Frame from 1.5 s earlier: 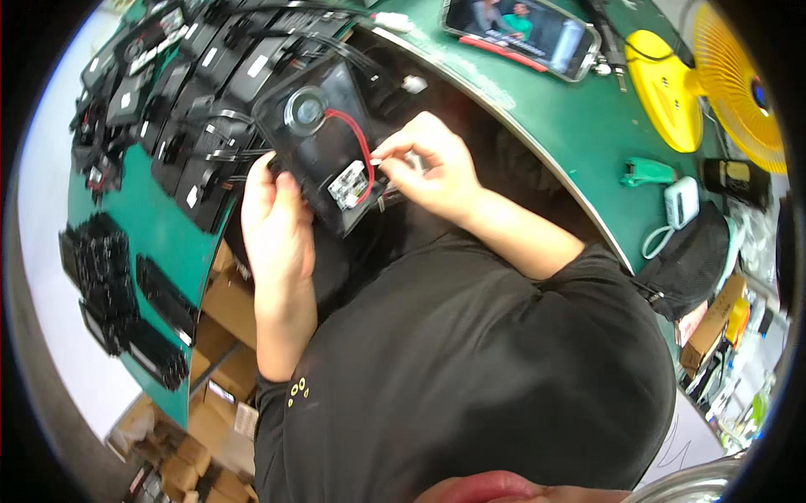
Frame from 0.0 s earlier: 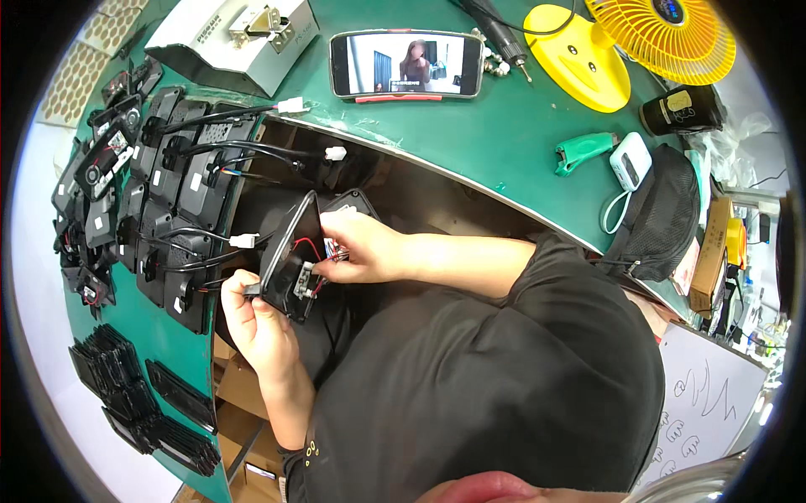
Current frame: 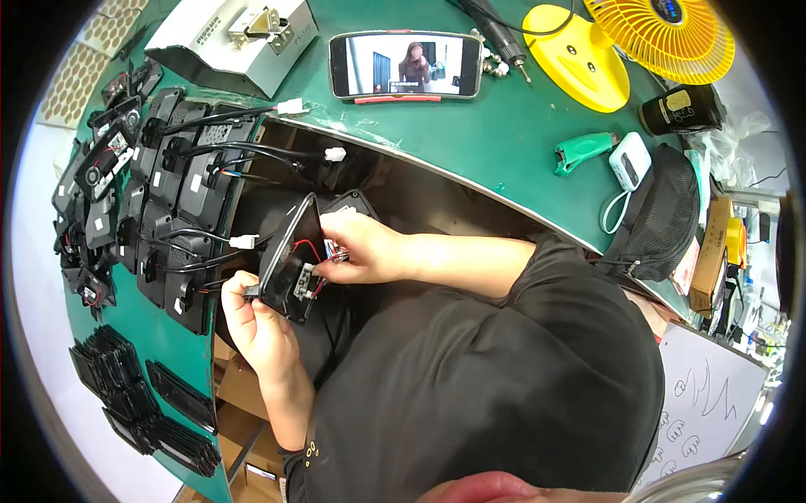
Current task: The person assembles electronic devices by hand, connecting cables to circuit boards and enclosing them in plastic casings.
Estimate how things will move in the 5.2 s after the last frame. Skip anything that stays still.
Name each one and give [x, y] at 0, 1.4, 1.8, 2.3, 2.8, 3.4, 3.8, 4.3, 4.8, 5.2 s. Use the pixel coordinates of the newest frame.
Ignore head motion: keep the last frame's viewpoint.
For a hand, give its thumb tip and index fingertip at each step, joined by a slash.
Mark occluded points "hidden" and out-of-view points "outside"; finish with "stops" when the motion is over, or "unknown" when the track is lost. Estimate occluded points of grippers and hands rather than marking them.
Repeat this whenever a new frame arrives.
black plastic casing with speaker grille: [290, 258] [322, 230] [320, 205] [322, 245] [319, 253] [326, 262] [325, 267] [325, 275] [338, 274] [343, 271]
black panel with circuit board and cable: [350, 216] [310, 275] [316, 255] [310, 285] hidden hidden hidden hidden hidden hidden
left hand: [254, 294]/[254, 283] [319, 306]/[303, 306] [340, 290]/[351, 281] [333, 285]/[349, 284] [342, 289]/[341, 299] [336, 303]/[326, 301] [348, 307]/[336, 309] [343, 311]/[342, 312] [300, 299]/[285, 275] [315, 289]/[288, 259]
right hand: [322, 273]/[303, 244] [365, 251]/[343, 197] [357, 241]/[355, 183] [369, 267]/[342, 217] [368, 280]/[331, 244] [369, 292]/[329, 252] [378, 287]/[334, 252] [380, 294]/[336, 264] [390, 293]/[348, 266] [393, 289]/[353, 251]

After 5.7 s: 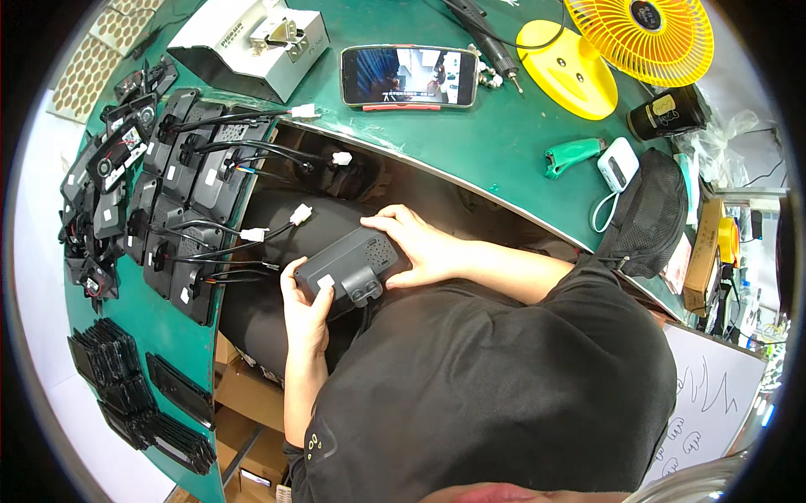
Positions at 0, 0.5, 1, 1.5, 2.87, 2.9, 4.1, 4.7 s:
black plastic casing with speaker grille: [348, 269] [350, 270] [347, 271] [202, 220] [247, 252] [248, 252] [205, 247] [233, 279]
left hand: [332, 284]/[304, 257] [326, 280]/[305, 252] [328, 285]/[300, 258] [179, 284]/[159, 269] [186, 295]/[193, 260] [189, 295]/[193, 261] [181, 304]/[182, 283] [215, 309]/[183, 293]
right hand: [393, 282]/[365, 223] [400, 286]/[369, 227] [393, 284]/[367, 219] [260, 268]/[261, 245] [274, 207]/[266, 180] [275, 207]/[268, 182] [253, 275]/[249, 265] [250, 232]/[239, 207]

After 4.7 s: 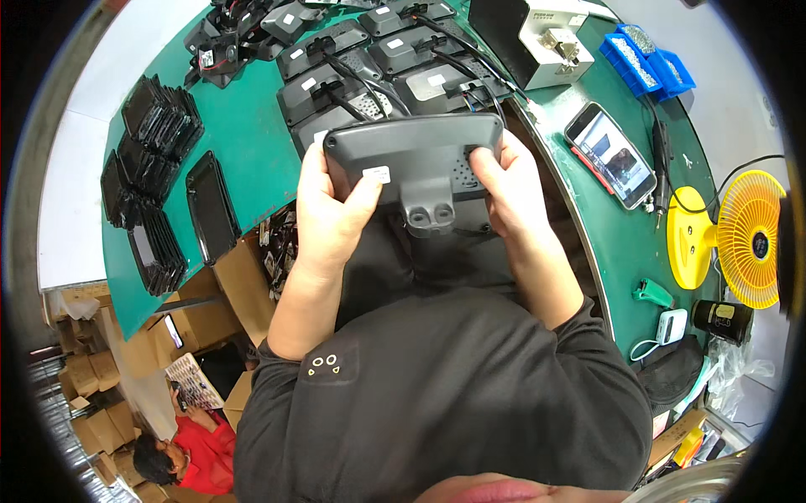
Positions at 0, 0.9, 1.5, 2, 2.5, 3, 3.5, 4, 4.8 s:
black plastic casing with speaker grille: [414, 163] [416, 171] [412, 171] [416, 161] [421, 153] [408, 164] [327, 129] [258, 79] [274, 187]
left hand: [376, 169]/[349, 130] [347, 176]/[342, 137] [305, 146]/[350, 139] [309, 172]/[346, 146] [340, 186]/[354, 156] [332, 171]/[343, 149] [245, 162]/[256, 134] [212, 82]/[218, 86] [225, 177]/[233, 171]
right hand: [474, 148]/[464, 123] [447, 163]/[452, 150] [445, 170]/[463, 154] [460, 157]/[469, 143] [465, 152]/[476, 139] [449, 187]/[442, 173] [413, 241]/[422, 235] [350, 212]/[325, 157] [363, 295]/[319, 294]

